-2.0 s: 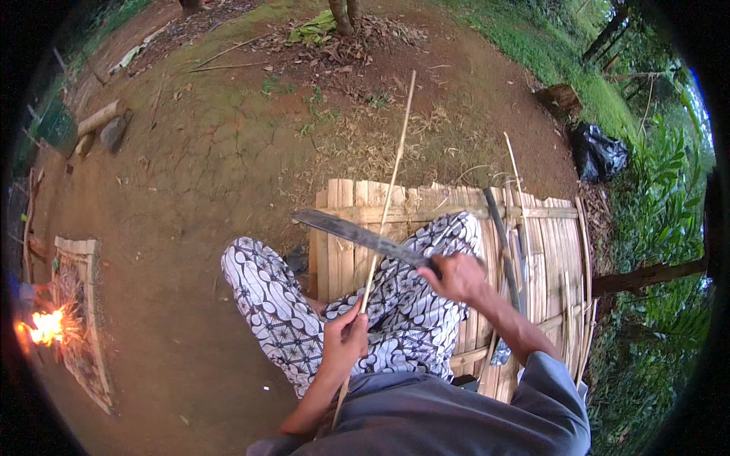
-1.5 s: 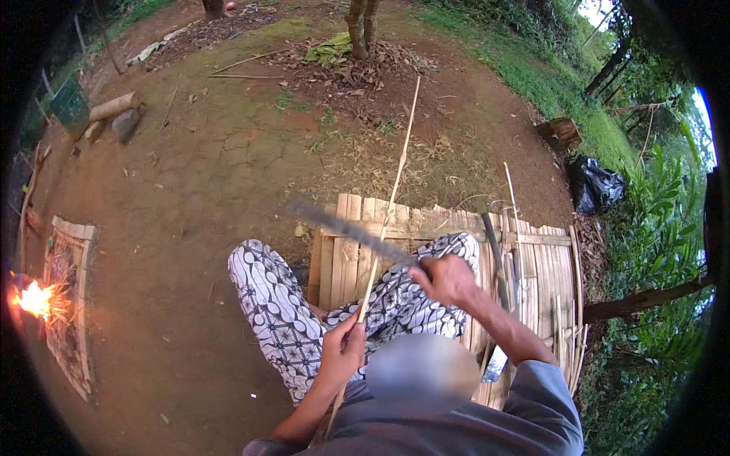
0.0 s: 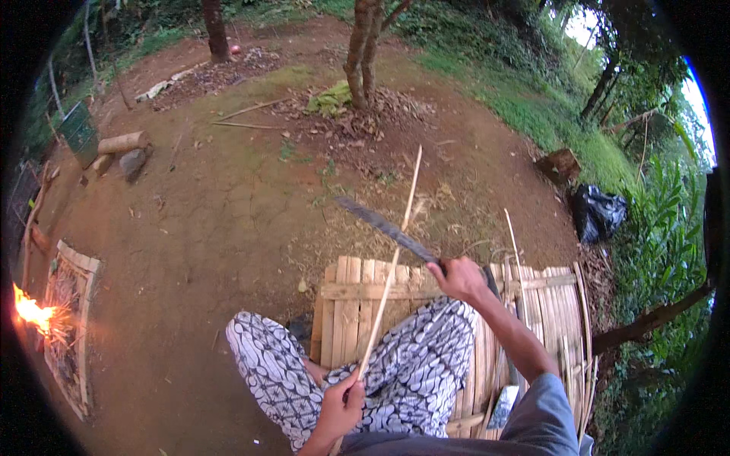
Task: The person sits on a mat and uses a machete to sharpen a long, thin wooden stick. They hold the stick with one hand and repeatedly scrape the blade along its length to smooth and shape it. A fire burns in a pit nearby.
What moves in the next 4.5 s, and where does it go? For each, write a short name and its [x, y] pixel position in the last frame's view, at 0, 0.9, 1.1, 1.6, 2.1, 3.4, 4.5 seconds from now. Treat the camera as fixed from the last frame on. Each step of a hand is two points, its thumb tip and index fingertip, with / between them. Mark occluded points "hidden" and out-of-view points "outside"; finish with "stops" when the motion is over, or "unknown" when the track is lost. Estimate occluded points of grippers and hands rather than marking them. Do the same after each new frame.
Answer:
long thin bamboo stick: [387, 291] [308, 257] [304, 241] [223, 220] [134, 209] [176, 192] [175, 198]
machete with dark handle: [405, 241] [447, 224] [365, 265] [376, 260] [364, 264] [357, 268] [354, 277]
left hand: [363, 384]/[364, 368] [303, 347]/[314, 357] [295, 328]/[303, 336] [255, 298]/[254, 303] [209, 264]/[225, 276] [193, 233]/[209, 239] [188, 231]/[185, 215]
right hand: [428, 266]/[442, 269] [431, 257]/[437, 272] [384, 293]/[395, 298] [391, 292]/[400, 296] [385, 295]/[395, 298] [384, 297]/[393, 296] [382, 301]/[391, 298]

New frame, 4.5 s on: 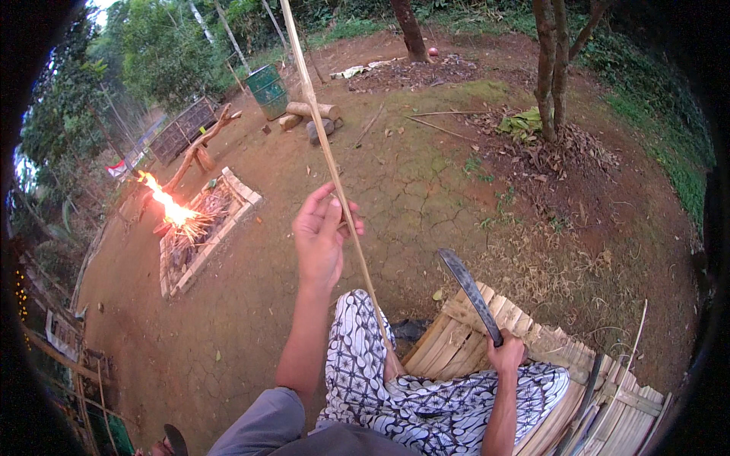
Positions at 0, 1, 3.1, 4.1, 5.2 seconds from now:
long thin bamboo stick: [333, 171] [304, 177] [385, 195] [506, 158] [526, 173]
machete with dark handle: [479, 302] [472, 303] [476, 310] [454, 303] [443, 315]
left hand: [336, 200]/[339, 186] [303, 191]/[307, 189] [392, 261]/[397, 254] [417, 315]/[419, 340] [435, 311]/[435, 336]
right hand: [491, 336]/[500, 338] [489, 340]/[498, 337] [489, 339]/[499, 340] [481, 324]/[520, 321] [476, 326]/[509, 322]

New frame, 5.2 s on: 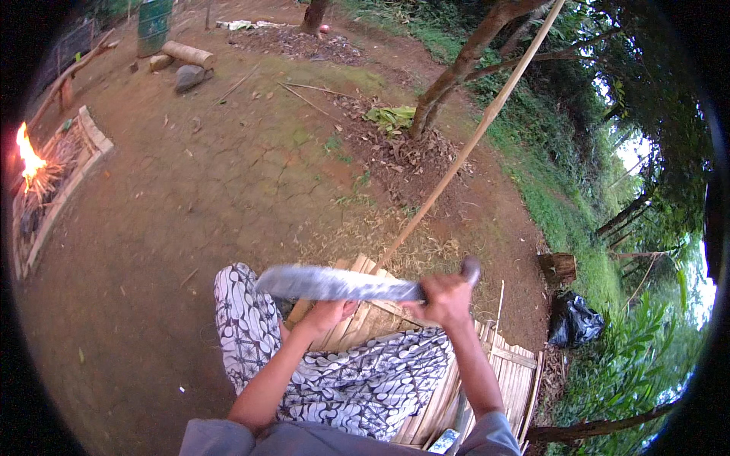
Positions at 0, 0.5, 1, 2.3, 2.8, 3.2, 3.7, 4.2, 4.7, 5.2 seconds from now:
long thin bamboo stick: [452, 171] [437, 176] [444, 179] [404, 219] [391, 212] [396, 210] [392, 211] [410, 210] [413, 209] [382, 204]
machete with dark handle: [365, 287] [349, 298] [397, 240] [345, 314] [378, 251] [395, 233] [373, 268] [354, 317] [355, 300] [381, 249]
left hand: [351, 284]/[350, 309] [348, 283]/[344, 304] [352, 281]/[349, 307] [352, 315]/[352, 342] [344, 315]/[345, 343] [344, 323]/[345, 347] [345, 326]/[346, 347] [347, 330]/[349, 352] [353, 328]/[351, 351] [338, 321]/[342, 347]
right hand: [403, 295]/[429, 290] [380, 308]/[407, 303] [416, 275]/[429, 281] [382, 325]/[403, 314] [410, 289]/[426, 291] [419, 271]/[437, 268] [406, 295]/[427, 285] [399, 305]/[421, 292] [397, 307]/[421, 297] [413, 285]/[432, 284]

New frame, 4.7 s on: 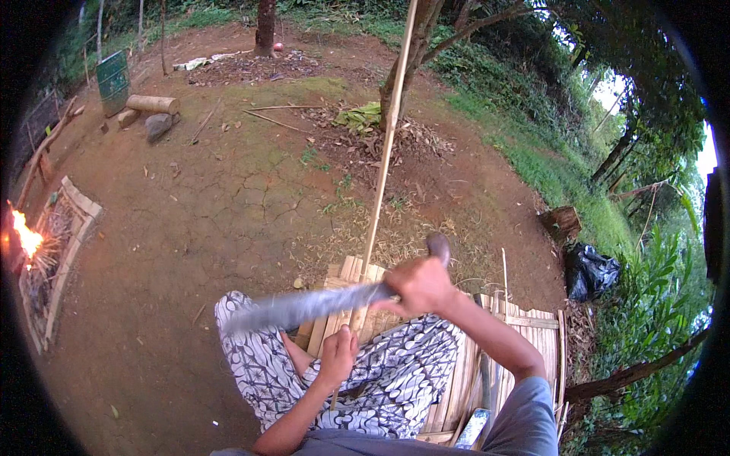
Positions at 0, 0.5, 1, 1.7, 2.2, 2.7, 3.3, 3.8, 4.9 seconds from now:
long thin bamboo stick: [378, 199] [345, 202] [376, 189] [366, 202] [383, 199] [370, 217] [401, 195] [422, 209] [456, 215]
machete with dark handle: [336, 300] [351, 246] [378, 199] [358, 265] [360, 228] [384, 205] [390, 212] [448, 143] [432, 278]
left hand: [345, 328]/[350, 351] [329, 324]/[340, 349] [340, 329]/[350, 352] [340, 331]/[344, 350] [349, 332]/[353, 355] [344, 327]/[348, 350] [355, 338]/[357, 360] [367, 341]/[366, 359] [375, 354]/[376, 366]
right hand: [378, 299]/[403, 284] [389, 273]/[412, 268] [417, 235]/[434, 236] [394, 281]/[417, 274] [408, 259]/[424, 254] [418, 240]/[440, 246] [431, 245]/[452, 235] [485, 178]/[503, 179] [474, 250]/[494, 228]

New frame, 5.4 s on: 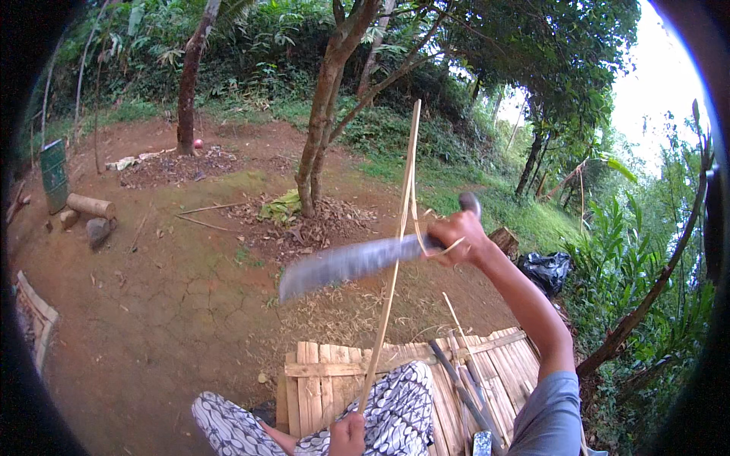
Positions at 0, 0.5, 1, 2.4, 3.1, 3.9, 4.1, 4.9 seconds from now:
long thin bamboo stick: [392, 279] [423, 274] [432, 279] [347, 262] [368, 267] [370, 283] [371, 274] [359, 289]
machete with dark handle: [382, 252] [452, 127] [461, 112] [420, 211] [319, 351] [367, 218] [349, 286] [359, 241]
left hand: [368, 426]/[362, 414] [373, 420]/[376, 421] [375, 423]/[380, 421] [327, 376]/[345, 375] [354, 350]/[362, 358] [359, 348]/[363, 360] [358, 347]/[362, 358] [354, 342]/[358, 355]
right hand: [424, 252]/[441, 233] [470, 152]/[488, 163] [483, 144]/[495, 153] [436, 258]/[425, 284] [368, 355]/[390, 331] [400, 254]/[416, 258] [387, 302]/[406, 298] [394, 265]/[413, 267]

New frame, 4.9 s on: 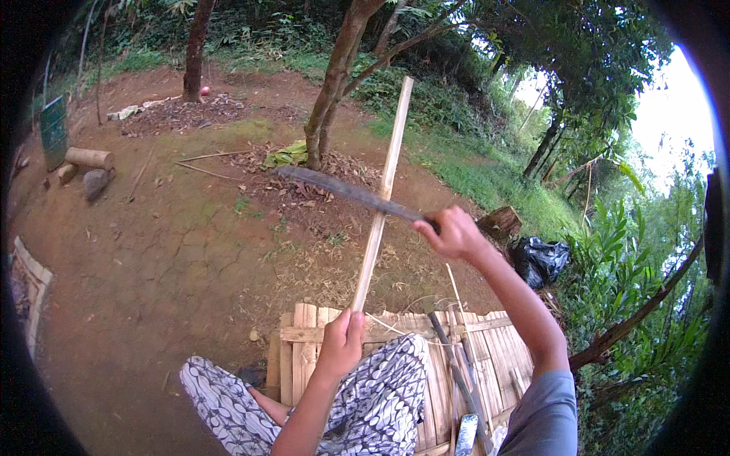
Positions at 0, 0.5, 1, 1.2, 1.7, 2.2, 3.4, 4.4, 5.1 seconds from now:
long thin bamboo stick: [371, 256] [378, 260] [385, 288] [389, 287] [368, 286] [378, 272] [344, 259] [339, 266] [335, 272]
machete with dark handle: [374, 202] [343, 316] [340, 317] [345, 315] [333, 313] [352, 311] [343, 217] [313, 316] [325, 249]
left hand: [360, 315]/[362, 329] [364, 316]/[370, 320] [377, 318]/[383, 314] [381, 319]/[386, 315] [366, 314]/[374, 317] [372, 316]/[377, 324] [336, 330]/[340, 344] [335, 329]/[336, 344] [333, 327]/[331, 344]
right hand: [411, 233]/[429, 237] [380, 319]/[405, 294] [385, 320]/[406, 292] [387, 319]/[409, 291] [379, 321]/[394, 293] [388, 316]/[412, 291] [393, 261]/[417, 259] [363, 309]/[384, 293] [376, 267]/[395, 255]

